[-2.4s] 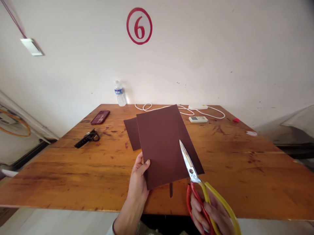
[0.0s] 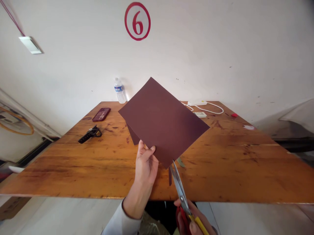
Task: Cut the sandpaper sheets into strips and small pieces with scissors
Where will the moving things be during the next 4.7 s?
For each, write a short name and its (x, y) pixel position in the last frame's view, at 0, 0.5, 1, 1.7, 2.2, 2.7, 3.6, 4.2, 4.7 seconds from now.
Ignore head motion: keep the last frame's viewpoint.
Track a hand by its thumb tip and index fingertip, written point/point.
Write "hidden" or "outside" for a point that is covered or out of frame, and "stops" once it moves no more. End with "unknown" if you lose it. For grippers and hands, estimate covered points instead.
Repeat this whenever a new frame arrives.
maroon sandpaper sheet: (163, 121) (169, 124) (169, 128) (170, 127) (176, 134) (174, 134) stops
left hand: (156, 146)/(146, 139) (164, 149)/(158, 139) (165, 149)/(162, 141) (166, 148)/(161, 139) (168, 151)/(165, 142) (167, 153)/(164, 144) (167, 153)/(164, 143) (168, 152)/(165, 143) (170, 152)/(166, 143)

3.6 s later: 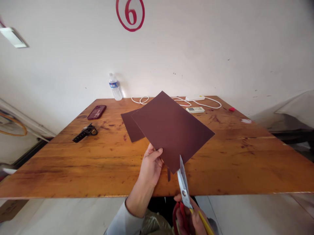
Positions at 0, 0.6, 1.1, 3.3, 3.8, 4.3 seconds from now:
right hand: (191, 211)/(176, 203) (191, 212)/(174, 203) (187, 205)/(174, 201) unknown

